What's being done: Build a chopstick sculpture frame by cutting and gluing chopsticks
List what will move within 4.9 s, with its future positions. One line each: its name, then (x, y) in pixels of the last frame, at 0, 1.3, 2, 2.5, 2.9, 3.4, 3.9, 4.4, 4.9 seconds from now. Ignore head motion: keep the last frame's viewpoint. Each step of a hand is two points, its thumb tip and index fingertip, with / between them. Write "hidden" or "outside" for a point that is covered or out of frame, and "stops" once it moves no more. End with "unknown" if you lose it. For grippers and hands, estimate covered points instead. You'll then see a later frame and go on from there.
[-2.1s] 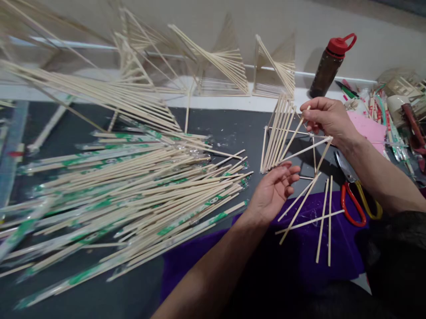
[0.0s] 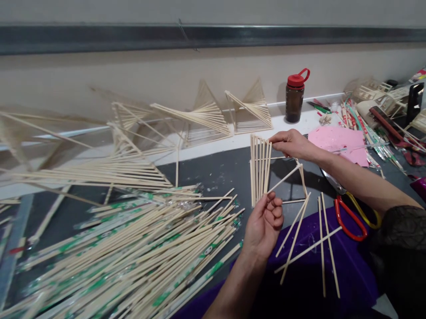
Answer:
bare wooden chopstick: (269, 167) (270, 170) (287, 175) (300, 239) (296, 230) (297, 224) (297, 223) (291, 223) (293, 221)
left hand: (268, 195)/(272, 196) (270, 194)/(275, 196) (295, 210)/(293, 208) (311, 223)/(304, 218) (309, 222)/(301, 214) (308, 219)/(302, 213) (306, 218)/(301, 212) (300, 215)/(298, 210) (302, 213)/(299, 210)
right hand: (274, 147)/(264, 146) (273, 145)/(269, 147) (304, 127)/(305, 134) (303, 208)/(304, 215) (359, 157)/(352, 157) (354, 163)/(353, 165) (355, 158)/(356, 165) (343, 158)/(340, 167) (354, 157)/(352, 156)

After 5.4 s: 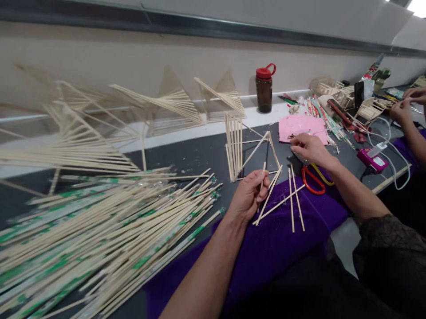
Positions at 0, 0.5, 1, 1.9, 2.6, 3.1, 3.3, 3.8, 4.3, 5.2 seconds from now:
bare wooden chopstick: (262, 183) (259, 183) (259, 180) (260, 171) (262, 187) (267, 174) (265, 174) (266, 175) (267, 175) (257, 176)
pink hot glue gun: (308, 135) (308, 135) (308, 135) (308, 135) (308, 135) (308, 135) (310, 136) (312, 126) (311, 121) (318, 113)
left hand: (268, 173)/(268, 175) (264, 171)/(265, 173) (262, 172)/(262, 173) (268, 173)/(267, 174) (270, 177)/(271, 177) (273, 175)/(272, 177) (271, 175)/(271, 177) (273, 176)/(272, 178) stops
right hand: (293, 146)/(290, 145) (282, 157)/(275, 157) (267, 168)/(263, 167) (277, 184)/(272, 184) (280, 195)/(278, 193) (318, 142)/(319, 139) (313, 145)/(314, 144) (315, 133)/(316, 132) (313, 129)/(315, 124) (314, 124)/(313, 126)

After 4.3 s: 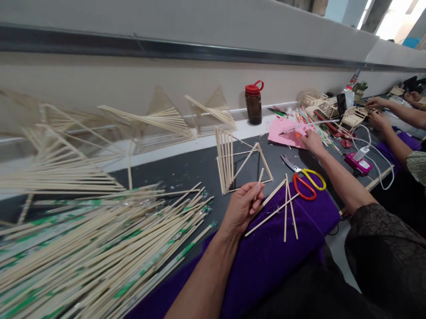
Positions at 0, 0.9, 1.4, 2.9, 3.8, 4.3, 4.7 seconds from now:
bare wooden chopstick: (258, 185) (249, 187) hidden (256, 203) (260, 201) (261, 199) (261, 195)
pink hot glue gun: (300, 130) (302, 124) (285, 152) (281, 176) (282, 175) (284, 172) (286, 177)
pink paper sheet: (288, 133) (288, 133) (288, 133) (300, 144) (298, 143) (308, 150) (308, 150)
right hand: (302, 137)/(304, 133) (301, 133)/(301, 135) (276, 171)/(280, 164) (302, 145)/(301, 148) (303, 147)/(300, 145) (297, 149)/(296, 156) (289, 182)/(283, 165)

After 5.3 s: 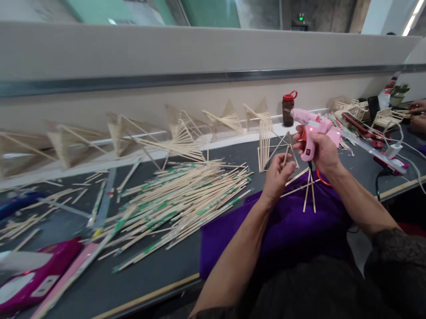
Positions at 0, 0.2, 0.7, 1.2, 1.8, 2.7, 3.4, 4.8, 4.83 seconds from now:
bare wooden chopstick: (285, 159) (273, 160) (268, 156) (268, 157) (270, 157) (270, 157) (268, 156) (270, 152) (270, 152)
pink hot glue gun: (311, 127) (308, 128) (310, 135) (308, 136) (307, 139) (306, 139) (307, 139) (316, 138) (316, 138)
left hand: (294, 160)/(292, 158) (276, 152)/(277, 158) (273, 150)/(273, 153) (273, 150)/(275, 155) (274, 150)/(277, 155) (274, 150)/(277, 155) (269, 149)/(273, 154) (273, 151)/(276, 155) (273, 151)/(276, 155)
right hand: (307, 134)/(297, 133) (314, 125)/(298, 136) (314, 137)/(300, 149) (311, 141)/(300, 152) (308, 143)/(302, 155) (306, 144)/(301, 155) (306, 144)/(300, 154) (314, 140)/(306, 152) (314, 140)/(306, 152)

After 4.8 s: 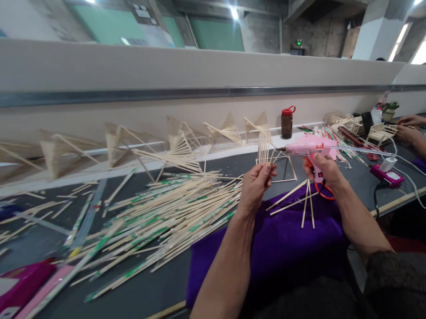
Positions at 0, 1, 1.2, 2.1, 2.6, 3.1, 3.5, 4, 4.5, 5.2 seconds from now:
bare wooden chopstick: (269, 166) (268, 165) (259, 167) (237, 164) (237, 163) (237, 163) (236, 164) (234, 163) (236, 163) (243, 165)
pink hot glue gun: (314, 152) (314, 151) (315, 151) (296, 168) (296, 167) (296, 168) (297, 167) (299, 161) (309, 147) (310, 148)
left hand: (272, 164)/(275, 168) (271, 165)/(274, 167) (261, 160)/(265, 163) (227, 153)/(231, 157) (227, 154)/(231, 157) (226, 155)/(230, 158) (226, 156)/(230, 158) (227, 155)/(230, 158) (230, 155)/(234, 158) (235, 157)/(240, 159)
right hand: (312, 155)/(305, 165) (309, 156)/(305, 167) (312, 155)/(306, 166) (297, 174)/(297, 184) (294, 174)/(296, 182) (295, 174)/(297, 184) (294, 175)/(296, 183) (296, 165)/(293, 174) (303, 165)/(298, 150) (306, 156)/(304, 153)

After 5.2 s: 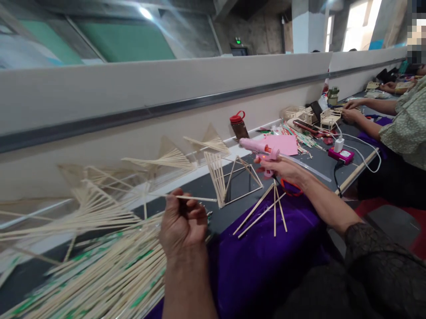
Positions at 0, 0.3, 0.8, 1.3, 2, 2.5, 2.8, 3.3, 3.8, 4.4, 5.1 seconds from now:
bare wooden chopstick: (186, 198) (190, 195) (200, 194) (217, 194) (211, 182) (214, 171) (218, 175) (221, 178) stops
pink hot glue gun: (264, 152) (284, 133) (290, 139) (288, 147) stops
left hand: (172, 192)/(177, 194) (181, 191)/(186, 191) (193, 185)/(197, 189) (212, 188)/(218, 188) (212, 173)/(220, 180) (216, 168)/(223, 175) (221, 173)/(225, 182) stops
right hand: (259, 164)/(258, 161) (278, 147)/(281, 144) (291, 151)/(290, 148) (290, 151)/(295, 153) (202, 169)/(207, 174) (207, 154)/(217, 156) (226, 153)/(228, 155) (222, 163)/(219, 165) (221, 162)/(216, 164) stops

